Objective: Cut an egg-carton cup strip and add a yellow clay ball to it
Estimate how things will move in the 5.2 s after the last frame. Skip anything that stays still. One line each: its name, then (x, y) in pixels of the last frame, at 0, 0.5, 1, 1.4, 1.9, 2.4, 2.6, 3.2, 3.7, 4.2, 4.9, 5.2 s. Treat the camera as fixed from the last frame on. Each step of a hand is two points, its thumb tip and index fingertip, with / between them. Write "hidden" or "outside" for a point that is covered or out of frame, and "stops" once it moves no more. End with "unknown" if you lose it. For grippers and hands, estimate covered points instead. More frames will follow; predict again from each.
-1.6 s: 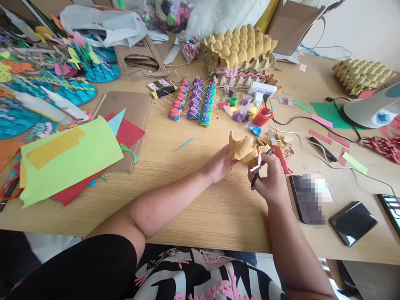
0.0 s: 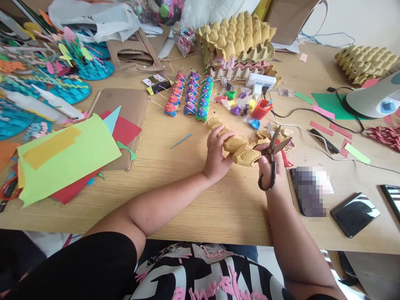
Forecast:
yellow egg-carton cup strip: (233, 142) (233, 143) (235, 141) (255, 132) (264, 129) (276, 123) (280, 125) (285, 122) (271, 126) (242, 150) (211, 159) (210, 159)
black-handled scissors: (270, 157) (269, 158) (275, 156) (295, 153) (300, 151) (310, 152) (314, 153) (314, 153) (301, 151) (250, 174) (257, 171) (264, 179)
left hand: (242, 152)/(234, 134) (238, 150)/(235, 135) (232, 148)/(234, 130) (241, 160)/(241, 143) (236, 167)/(235, 144) (248, 174)/(241, 153) (262, 156)/(255, 137) (241, 147)/(232, 131) (202, 181)/(200, 158) unknown
right hand: (258, 157)/(257, 150) (262, 156)/(253, 152) (259, 157)/(261, 150) (285, 148)/(276, 149) (290, 146)/(295, 142) (303, 148)/(305, 143) (305, 150)/(305, 147) (307, 149)/(307, 147) (293, 146)/(302, 143) (240, 169)/(245, 163) (255, 174)/(262, 171) (242, 165)/(242, 166)

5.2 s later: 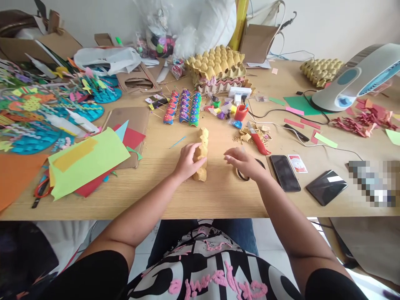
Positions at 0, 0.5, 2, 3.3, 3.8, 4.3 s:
right hand: (227, 154)/(227, 156) (244, 136)/(242, 138) (221, 158)/(220, 151) (221, 162)/(221, 152) (217, 166)/(219, 151) (217, 162)/(219, 149)

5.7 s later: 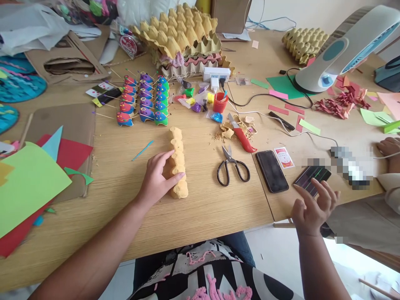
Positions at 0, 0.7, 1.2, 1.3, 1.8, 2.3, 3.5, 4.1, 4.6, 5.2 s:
yellow egg-carton cup strip: (177, 162) (177, 162) (179, 162) (180, 163) (181, 163) (182, 169) (177, 164) stops
black-handled scissors: (231, 166) (227, 165) (212, 155) (206, 153) (202, 154) (195, 163) (198, 163) (194, 165) stops
small clear bag of yellow clay: (189, 102) (189, 102) (189, 102) (189, 102) (189, 102) (189, 102) (189, 102) (189, 102) (192, 115) (196, 137)
left hand: (180, 171)/(174, 152) (182, 171)/(175, 151) (183, 173)/(177, 152) (183, 174)/(178, 153) (188, 178)/(177, 155) (189, 179)/(183, 156) (187, 174)/(179, 151) (189, 173)/(182, 150) (190, 175)/(182, 151) (187, 173)/(181, 152)
right hand: (296, 196)/(291, 185) (230, 173)/(234, 162) (205, 155)/(206, 147) (199, 150)/(202, 145) (194, 152)/(203, 146) (190, 158)/(199, 152) (204, 152)/(203, 145) (189, 112)/(190, 109) (195, 91)/(194, 94) (201, 138)/(208, 142)

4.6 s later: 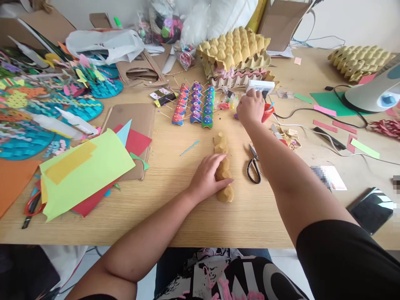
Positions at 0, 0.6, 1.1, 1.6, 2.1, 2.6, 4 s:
small clear bag of yellow clay: (238, 123) (245, 144) (227, 156) (225, 160) (223, 164) (223, 163) (229, 165)
left hand: (232, 179)/(227, 155) (229, 177)/(227, 156) (226, 168)/(224, 161) (221, 164)/(224, 162) (219, 163)/(221, 163) (218, 162)/(223, 159) (226, 168)/(226, 168)
right hand: (242, 102)/(239, 105) (253, 145)/(254, 151) (230, 166)/(231, 169) (223, 169)/(225, 172) (223, 173)/(223, 177) (227, 169)/(226, 160) (227, 167)/(231, 171)

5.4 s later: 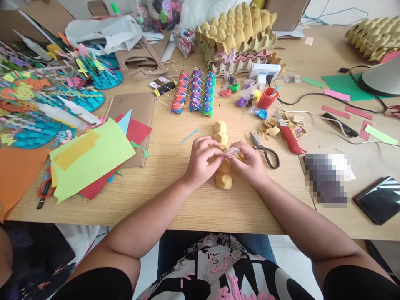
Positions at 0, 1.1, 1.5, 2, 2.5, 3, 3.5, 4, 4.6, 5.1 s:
small clear bag of yellow clay: (230, 152) (226, 153) (226, 154) (228, 153) (235, 152) (241, 143) (239, 142) (237, 137) (232, 138) (231, 140)
small bag of blue clay: (261, 113) (261, 113) (261, 113) (261, 113) (261, 113) (261, 113) (254, 111) (248, 119) (239, 125) (235, 122)
left hand: (224, 155)/(222, 157) (225, 156)/(224, 157) (225, 157)/(225, 158) (223, 154)/(223, 155) (230, 149)/(229, 151) (238, 140)/(236, 143) (235, 137)/(233, 141) (234, 134)/(233, 137) (233, 132)/(233, 133) (230, 133)/(230, 125)
right hand: (225, 154)/(227, 156) (226, 155)/(228, 158) (227, 156)/(228, 157) (231, 153)/(228, 158) (235, 149)/(234, 151) (244, 140)/(240, 144) (250, 118)/(251, 113) (250, 116)/(252, 121) (236, 128)/(236, 133) (236, 129)/(234, 134)

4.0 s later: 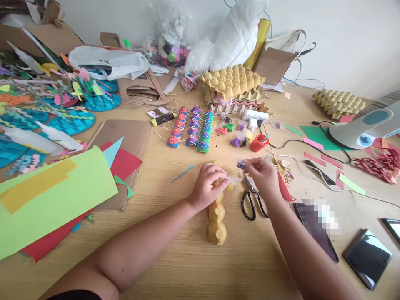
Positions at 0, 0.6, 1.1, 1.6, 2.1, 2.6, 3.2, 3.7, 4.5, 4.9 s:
small bag of blue clay: (242, 165) (235, 177) (232, 176) (250, 147) (243, 157) (250, 162) stops
small bag of purple clay: (236, 142) (236, 142) (236, 142) (236, 142) (236, 142) (236, 142) (236, 181) (237, 186) (233, 187) (233, 187)
small bag of black clay: hidden hidden hidden hidden hidden hidden (226, 185) (233, 177) stops
left hand: (229, 179)/(228, 181) (228, 177)/(228, 178) (225, 177)/(225, 170) (221, 173)/(223, 166) (221, 173)/(223, 167) (220, 173)/(222, 167) (221, 174)/(224, 171) (229, 181)/(228, 182) stops
right hand: (244, 161)/(246, 164) (232, 176)/(231, 177) (231, 176)/(228, 178) (255, 151)/(251, 152) (239, 156)/(240, 155) (238, 142)/(234, 141) (239, 185)/(237, 177) (236, 183)/(233, 182) (233, 183)/(230, 185) (236, 182)/(233, 183)

